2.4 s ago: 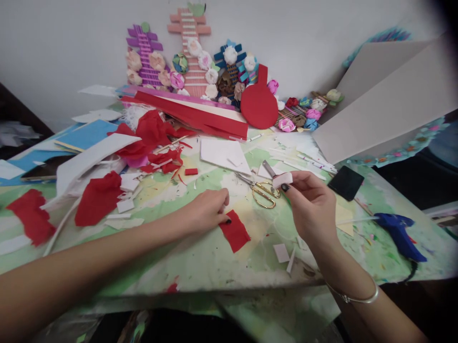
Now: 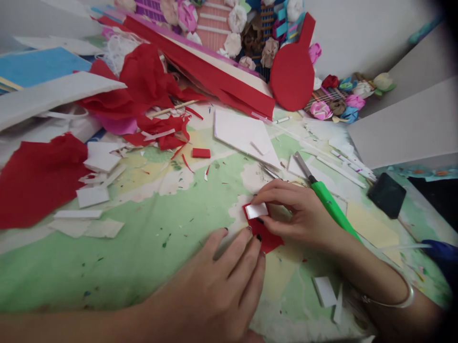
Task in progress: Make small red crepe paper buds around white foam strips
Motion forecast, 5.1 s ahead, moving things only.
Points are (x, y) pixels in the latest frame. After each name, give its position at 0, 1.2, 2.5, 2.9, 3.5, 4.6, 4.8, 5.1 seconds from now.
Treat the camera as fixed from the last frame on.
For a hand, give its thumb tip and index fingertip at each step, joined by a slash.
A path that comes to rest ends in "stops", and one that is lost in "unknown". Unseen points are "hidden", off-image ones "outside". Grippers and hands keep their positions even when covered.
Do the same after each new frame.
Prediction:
small red crepe paper square: (264, 232) (267, 218) (268, 218) (267, 216) (265, 215) (262, 219) stops
small white foam strip: (256, 211) (298, 166) hidden hidden (405, 199) (256, 198) stops
left hand: (266, 336)/(264, 263) (269, 333)/(279, 266) (275, 304)/(267, 237) (271, 293)/(265, 231) (269, 302)/(267, 233) (265, 294)/(266, 256) (258, 276)/(265, 257) (256, 273)/(264, 255)
right hand: (265, 216)/(251, 208) (300, 179)/(302, 164) unknown

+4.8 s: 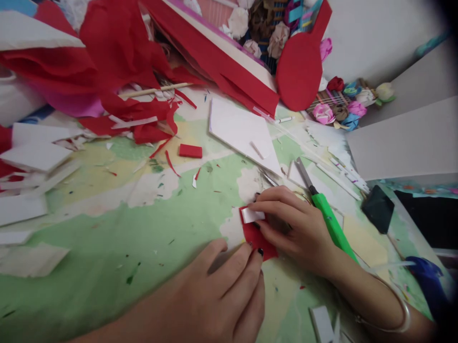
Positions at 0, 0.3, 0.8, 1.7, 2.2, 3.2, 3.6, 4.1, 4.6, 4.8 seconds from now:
small red crepe paper square: (258, 237) (256, 238) (256, 239) (256, 239) (255, 239) (255, 238) (256, 238) (257, 237) (256, 240) (251, 259)
small white foam strip: (253, 215) (250, 215) (246, 214) (245, 213) (246, 213) (246, 213) (246, 213) (246, 213) (256, 223) (248, 230)
left hand: (250, 314)/(260, 287) (247, 309)/(258, 284) (251, 308)/(259, 282) (250, 302)/(259, 279) (251, 305)/(259, 281) (250, 308)/(259, 284) (250, 305)/(259, 284) (250, 303)/(259, 284) (238, 241)/(239, 215) (247, 240)/(246, 244)
right hand: (265, 218)/(249, 212) (262, 217)/(247, 213) (261, 217)/(246, 216) (260, 220)/(247, 215) (259, 220)/(246, 217) (260, 221)/(247, 219) (260, 220)/(247, 219) (263, 218)/(248, 214) (271, 232)/(273, 224) (267, 244)/(264, 240)

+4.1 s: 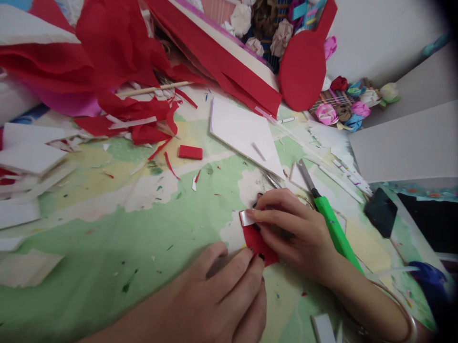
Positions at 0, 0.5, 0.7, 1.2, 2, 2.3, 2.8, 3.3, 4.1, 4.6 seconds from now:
small red crepe paper square: (258, 242) (258, 248) (253, 267) (258, 262) (255, 265) (266, 258) (313, 291) (330, 283) (325, 265) (313, 285)
small white foam strip: (248, 217) (258, 229) (249, 237) (251, 230) (250, 232) (262, 232) (297, 255) (314, 248) (314, 240) (298, 267)
left hand: (250, 311)/(260, 291) (239, 248)/(240, 221) (249, 247)/(248, 252) (252, 236)/(240, 244) (256, 245)/(241, 249) (259, 260)/(253, 240) (306, 229)/(284, 207) (318, 253)/(290, 267) (284, 197)/(263, 180) (308, 252)/(293, 260)
right hand: (265, 223)/(249, 218) (273, 238)/(276, 232) (269, 251)/(267, 249) (258, 245)/(256, 246) (262, 247)/(259, 245) (272, 238)/(264, 233) (318, 256)/(304, 225) (328, 252)/(319, 226) (333, 247)/(326, 209) (314, 266)/(308, 232)

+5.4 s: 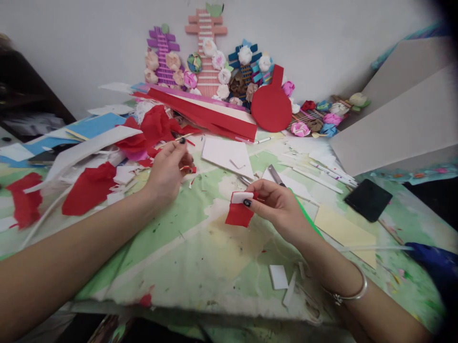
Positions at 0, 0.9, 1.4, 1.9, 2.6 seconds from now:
small red crepe paper square: (240, 213) (239, 220) (239, 219) (236, 208) (224, 208)
small white foam strip: (241, 197) (239, 197) (239, 196) (244, 188) (237, 211)
left hand: (191, 147)/(188, 151) (242, 202)/(237, 200) (243, 200)/(236, 198) (238, 203)/(238, 198) (230, 205)/(225, 205)
right hand: (246, 201)/(247, 198) (242, 201)/(242, 201) (243, 200)/(244, 199) (247, 194)/(250, 196) (240, 228)/(243, 228)

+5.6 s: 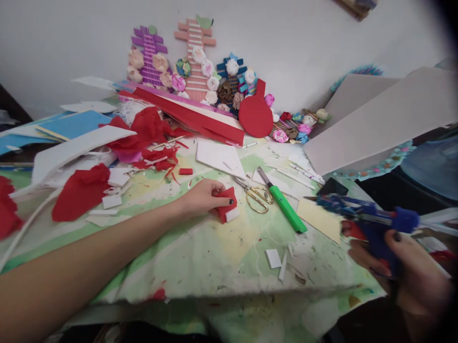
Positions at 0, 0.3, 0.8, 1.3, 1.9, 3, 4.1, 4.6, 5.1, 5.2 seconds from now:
blue hot glue gun: (371, 221) (282, 218) (270, 217) (272, 216) (276, 213) (269, 219) (299, 236) (381, 230) (371, 234) (371, 234)
left hand: (234, 203)/(227, 204) (233, 202)/(229, 205) (235, 203)/(231, 205) (234, 203)/(230, 206) (234, 203)/(229, 206) (233, 203)/(229, 206) (232, 202)/(227, 205) (232, 204)/(229, 200) (233, 199)/(232, 192) (233, 197)/(232, 189)
right hand: (362, 226)/(331, 236) (288, 223)/(278, 236) (272, 222)/(268, 237) (274, 220)/(274, 237) (277, 217)/(278, 235) (271, 226)/(269, 240) (297, 249)/(293, 232) (371, 238)/(383, 241) (314, 211)/(312, 201) (275, 214)/(274, 201)

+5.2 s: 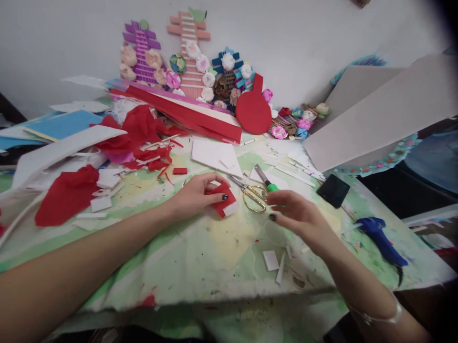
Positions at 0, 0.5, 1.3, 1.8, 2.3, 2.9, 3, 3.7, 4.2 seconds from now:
small red crepe paper square: (223, 199) (222, 189) (227, 193) (232, 197) (237, 195) (236, 194) (237, 196) (236, 195) (233, 199)
small white foam strip: (230, 209) (232, 199) (237, 194) (239, 192) (241, 191) hidden hidden hidden hidden
left hand: (228, 197)/(227, 189) (229, 188)/(225, 186) (232, 192)/(231, 193) (233, 196)/(236, 196) (233, 201)/(239, 204) (230, 200)/(237, 204) (231, 201)/(238, 207) (240, 194)/(226, 186) (234, 197)/(235, 195)
right hand: (272, 214)/(271, 200) (235, 205)/(236, 198) (237, 196)/(240, 198) (237, 194)/(241, 200) (236, 192)/(240, 198) (243, 194)/(238, 193) (241, 195)/(238, 194) (244, 195)/(242, 191) (242, 196)/(240, 190)

